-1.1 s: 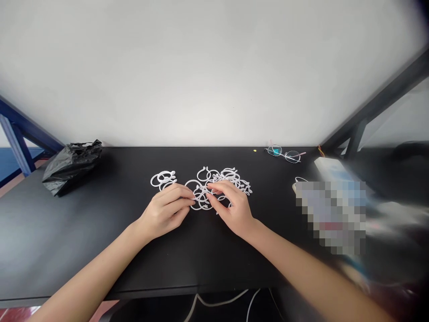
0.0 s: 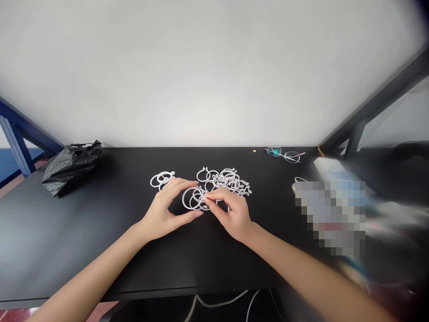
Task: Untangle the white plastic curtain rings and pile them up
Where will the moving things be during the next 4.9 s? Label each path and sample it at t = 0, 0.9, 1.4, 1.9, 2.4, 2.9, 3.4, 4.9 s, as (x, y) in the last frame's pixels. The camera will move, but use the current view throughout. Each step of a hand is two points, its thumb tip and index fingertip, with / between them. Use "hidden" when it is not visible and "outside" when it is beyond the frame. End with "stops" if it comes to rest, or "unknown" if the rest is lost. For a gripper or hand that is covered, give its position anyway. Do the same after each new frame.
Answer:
white plastic curtain ring: (192, 199) (190, 197) (191, 197) (166, 186) (162, 183) hidden hidden hidden
white plastic curtain ring: hidden hidden hidden (197, 203) (197, 203) (197, 203) (197, 203) (189, 199)
white plastic curtain ring: hidden hidden hidden (200, 196) (200, 196) (200, 196) (200, 196) (193, 206)
white plastic curtain ring: (206, 202) (206, 202) (206, 202) (206, 202) (206, 202) (206, 202) (206, 202) (198, 208)
left hand: (199, 209)/(200, 186) (195, 205)/(197, 193) (196, 205)/(196, 191) (180, 184)/(177, 177) (169, 182)/(163, 176) (183, 188)/(185, 181) (193, 203)/(202, 198) (190, 191)/(191, 189)
right hand: (208, 201)/(204, 201) (211, 199)/(202, 197) (211, 198)/(202, 198) (214, 194)/(206, 195) (213, 195)/(206, 197) stops

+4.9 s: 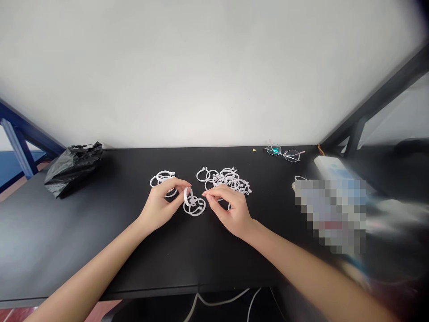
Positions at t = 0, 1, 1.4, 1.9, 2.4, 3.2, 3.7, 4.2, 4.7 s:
white plastic curtain ring: (188, 198) (180, 190) (185, 192) (189, 193) (194, 193) (201, 197) stops
white plastic curtain ring: (192, 205) (171, 207) (176, 208) (187, 204) (189, 207) (189, 212) (192, 216) (198, 210) (201, 199)
white plastic curtain ring: (197, 207) (189, 203) (194, 201) (205, 201) stops
left hand: (189, 190)/(190, 189) (184, 182)/(190, 188) (190, 184)/(192, 199) (190, 188)/(195, 197) (195, 194)/(193, 210) (198, 209)/(196, 205) (190, 209)/(194, 208) (197, 203)/(195, 203) (196, 192)/(195, 191)
right hand: (210, 196)/(204, 198) (210, 198)/(202, 200) (209, 197)/(202, 200) (201, 208)/(199, 198) (206, 201)/(200, 201) (212, 194)/(205, 193) stops

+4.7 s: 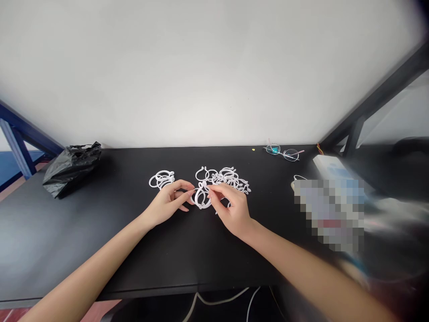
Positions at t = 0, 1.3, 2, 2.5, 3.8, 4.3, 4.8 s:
white plastic curtain ring: (203, 197) (199, 200) (192, 202) (193, 193) (192, 193) (193, 194) (174, 178)
left hand: (195, 191)/(194, 190) (197, 207)/(204, 192) (195, 198)/(203, 195) (195, 201)/(202, 188) (193, 200)/(198, 190) (195, 202)/(197, 191) (179, 183)/(175, 173)
right hand: (213, 193)/(205, 191) (209, 196)/(202, 198) (202, 203)/(202, 204) (208, 196)/(203, 194) (210, 195)/(201, 195) stops

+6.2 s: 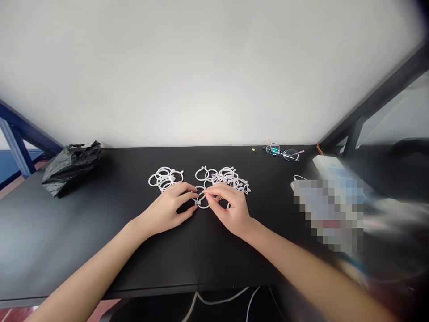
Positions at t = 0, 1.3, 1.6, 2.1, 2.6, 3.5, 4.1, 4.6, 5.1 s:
white plastic curtain ring: (198, 194) (195, 192) (195, 192) (195, 196) (193, 194) (192, 195) (192, 195) (166, 180) (159, 183)
left hand: (194, 205)/(200, 198) (197, 203)/(195, 201) (197, 202)/(199, 201) (198, 207)/(199, 188) (196, 203)/(195, 189) (195, 203)/(194, 193) (196, 202)/(194, 191) (175, 183)/(171, 172) (170, 184)/(163, 177)
right hand: (209, 196)/(202, 196) (206, 202)/(198, 197) (203, 205)/(197, 201) (208, 196)/(202, 197) stops

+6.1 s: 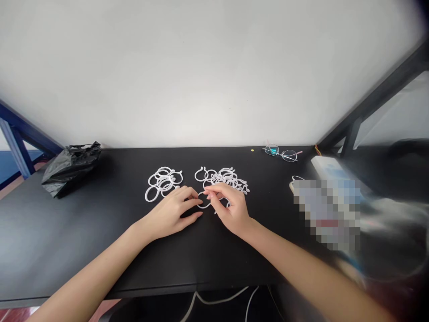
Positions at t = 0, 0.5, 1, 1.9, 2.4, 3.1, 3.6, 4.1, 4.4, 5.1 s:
white plastic curtain ring: (203, 199) (201, 197) (195, 198) (191, 197) (188, 202) (184, 205) (184, 205) (184, 205) stops
left hand: (198, 212)/(204, 206) (197, 205)/(199, 208) (190, 188)/(191, 195) (199, 207)/(200, 190) (198, 211)/(195, 201) (198, 205)/(193, 208) (199, 206)/(194, 210) (197, 205)/(194, 208) (198, 208)/(197, 206) (195, 208)/(197, 202)
right hand: (212, 193)/(203, 191) (213, 193)/(204, 193) (208, 198)/(201, 194) (205, 197)/(202, 197) (202, 201)/(199, 202) (202, 204)/(194, 205) (202, 203)/(197, 209) (202, 205)/(196, 208) (200, 205)/(197, 205) (203, 206)/(198, 202)

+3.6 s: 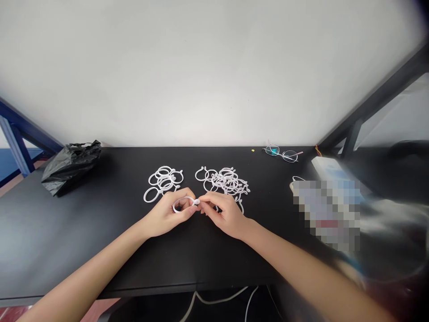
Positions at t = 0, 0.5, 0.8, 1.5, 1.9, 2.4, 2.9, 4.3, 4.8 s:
white plastic curtain ring: (184, 205) (184, 204) (185, 204) (185, 202) (177, 193) (150, 179) (150, 181) (146, 184) (146, 184)
white plastic curtain ring: (202, 174) (202, 174) (202, 174) (202, 174) (202, 174) (202, 174) (202, 174) (201, 175) (198, 184)
left hand: (198, 205)/(193, 210) (197, 204)/(193, 208) (197, 208)/(196, 206) (195, 207)/(197, 201) (185, 196)/(187, 189) (157, 179)/(157, 176) (158, 176)/(158, 177) (200, 209)/(206, 188) (199, 208)/(205, 195)
right hand: (202, 203)/(196, 209) (201, 204)/(196, 207) (200, 205)/(196, 205) (203, 205)/(198, 202) (203, 204)/(198, 201) (204, 204)/(199, 202) (205, 203)/(200, 201) (199, 215)/(198, 220) (199, 213)/(198, 219)

